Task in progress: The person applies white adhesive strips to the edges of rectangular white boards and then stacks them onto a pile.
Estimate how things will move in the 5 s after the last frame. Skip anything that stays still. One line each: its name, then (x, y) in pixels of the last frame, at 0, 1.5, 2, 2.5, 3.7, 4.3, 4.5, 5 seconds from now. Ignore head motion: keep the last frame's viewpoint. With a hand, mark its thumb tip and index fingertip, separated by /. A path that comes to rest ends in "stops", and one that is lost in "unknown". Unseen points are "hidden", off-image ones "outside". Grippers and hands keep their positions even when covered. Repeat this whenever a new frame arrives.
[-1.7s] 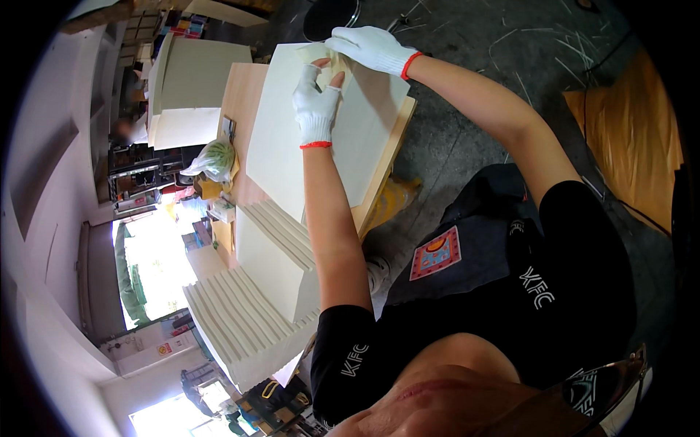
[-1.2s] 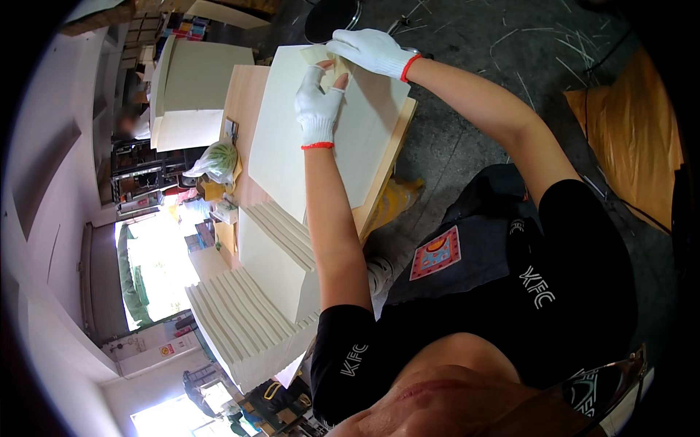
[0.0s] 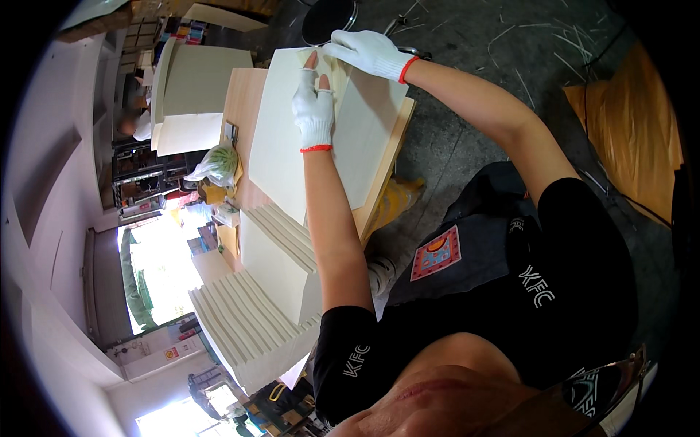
batch of white paper sheets: (291, 133) (291, 135) (289, 137) (281, 140) (204, 260) (242, 274) (269, 263) (277, 267)
left hand: (327, 75)/(324, 63) (338, 80)/(328, 68) (330, 81)/(318, 63) (310, 109)/(293, 96) (204, 277)/(196, 260) (253, 321)/(237, 321) (290, 314)/(277, 308) (305, 314)/(293, 306)
right hand: (331, 49)/(338, 49) (331, 50)/(339, 50) (350, 92)/(343, 71) (355, 104)/(330, 82) (282, 241)/(246, 228) (242, 254)/(234, 237) (285, 258)/(278, 226) (317, 268)/(294, 260)

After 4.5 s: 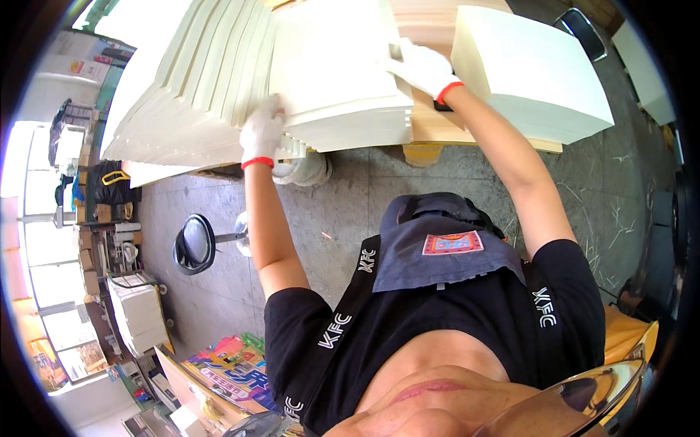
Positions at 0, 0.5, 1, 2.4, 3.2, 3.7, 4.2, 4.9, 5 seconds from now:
batch of white paper sheets: (334, 46) (337, 59) (338, 59) (347, 50) (369, 45) stops
batch of white paper sheets: (530, 63) (530, 63) (530, 63) (530, 63) (515, 46) stops
left hand: (273, 108)/(265, 88) (282, 126)/(281, 105) (285, 129)/(279, 114) (302, 79)/(298, 51) (568, 91)/(579, 89) (574, 90)/(580, 86) (581, 93)/(588, 87) stops
right hand: (377, 64)/(399, 42) (391, 111)/(381, 77) (391, 112)/(382, 82) (410, 115)/(412, 79) (595, 103)/(601, 108) (604, 96)/(594, 95) (602, 95)/(593, 99) stops

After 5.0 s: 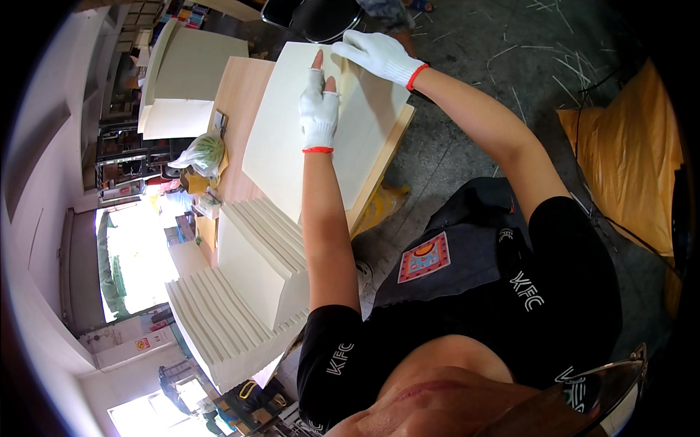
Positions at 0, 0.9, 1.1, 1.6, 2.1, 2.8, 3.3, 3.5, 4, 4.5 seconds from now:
left hand: (335, 76)/(330, 61) (348, 83)/(341, 71) (342, 81)/(338, 69) (349, 79)/(339, 68) (342, 80)/(337, 71) (350, 80)/(339, 70) (345, 77)/(339, 66) (349, 80)/(339, 71) (345, 77)/(341, 67) (339, 76)/(335, 60)
right hand: (338, 49)/(349, 49) (341, 47)/(348, 47) (339, 48)/(349, 48) (341, 47)/(347, 46) (340, 50)/(344, 47) (344, 48)/(345, 46) (341, 48)/(350, 47) (342, 47)/(349, 46) (343, 46)/(350, 46) (346, 47)/(363, 46)

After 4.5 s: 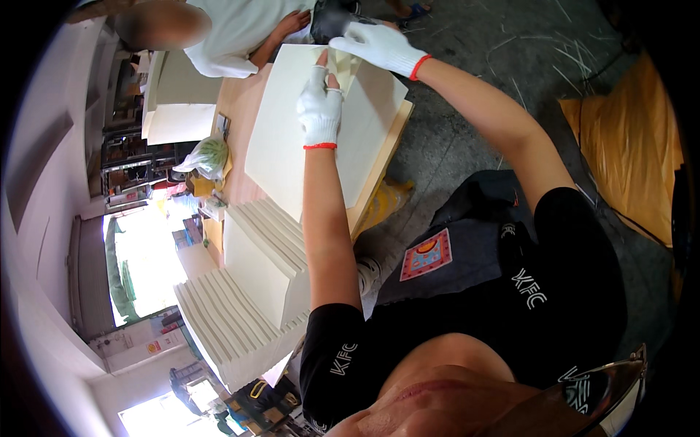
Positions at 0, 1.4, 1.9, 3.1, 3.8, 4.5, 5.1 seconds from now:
right hand: (338, 47)/(356, 45) (336, 48)/(341, 47) (335, 51)/(339, 48) (338, 51)/(339, 49) (336, 51)/(344, 48) stops

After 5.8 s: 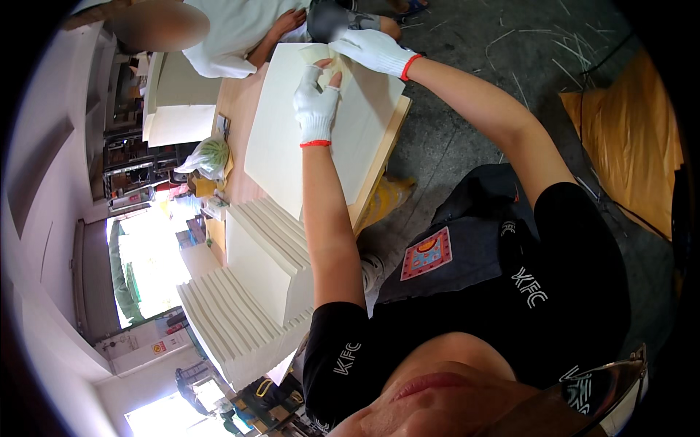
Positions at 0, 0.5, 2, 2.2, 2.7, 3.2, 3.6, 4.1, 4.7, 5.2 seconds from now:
batch of white paper sheets: (289, 128) (289, 127) (288, 129) (290, 127) (291, 126) (288, 126) (230, 130) (216, 223) (190, 246) (255, 254)
left hand: (338, 78)/(327, 64) (337, 77)/(329, 67) (333, 75)/(328, 64) (332, 76)/(330, 65) (343, 78)/(334, 62) (334, 105)/(306, 72) (234, 137)/(226, 138) (210, 256)/(203, 246) (182, 282)/(165, 274) (257, 308)/(244, 306)
right hand: (335, 48)/(337, 45) (336, 48)/(333, 46) (333, 49)/(339, 48) (334, 48)/(340, 47) (337, 48)/(346, 45) (357, 104)/(331, 73) (353, 104)/(330, 76) (315, 213)/(287, 187) (239, 237)/(214, 223) (260, 248)/(251, 222)

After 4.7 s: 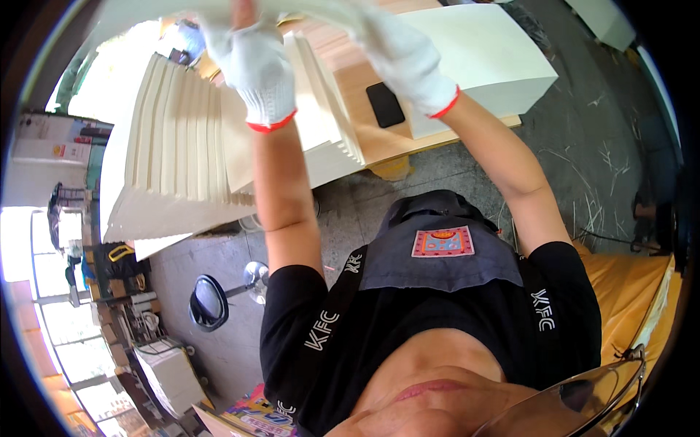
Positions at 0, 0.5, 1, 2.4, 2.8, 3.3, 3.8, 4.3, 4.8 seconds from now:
batch of white paper sheets: (262, 9) (275, 93) (284, 110) (295, 105) (278, 91) stops
red-seated stool with chrome base: hidden hidden hidden hidden (467, 314) (452, 330) (474, 301) (465, 302) hidden
left hand: (257, 2)/outside (226, 145)/(211, 131) (254, 180)/(242, 164) (246, 182)/(237, 166) (391, 236)/(405, 232) (416, 220)/(423, 217) (381, 224)/(383, 218) (372, 240)/(365, 238) (388, 252)/(385, 255)
right hand: (361, 47)/(361, 9) (313, 85)/(324, 60) (339, 140)/(318, 112) (346, 147)/(332, 120) (496, 239)/(501, 237) (447, 290)/(449, 288) (446, 258)/(451, 259) (472, 275)/(477, 278) (491, 255)/(496, 260)

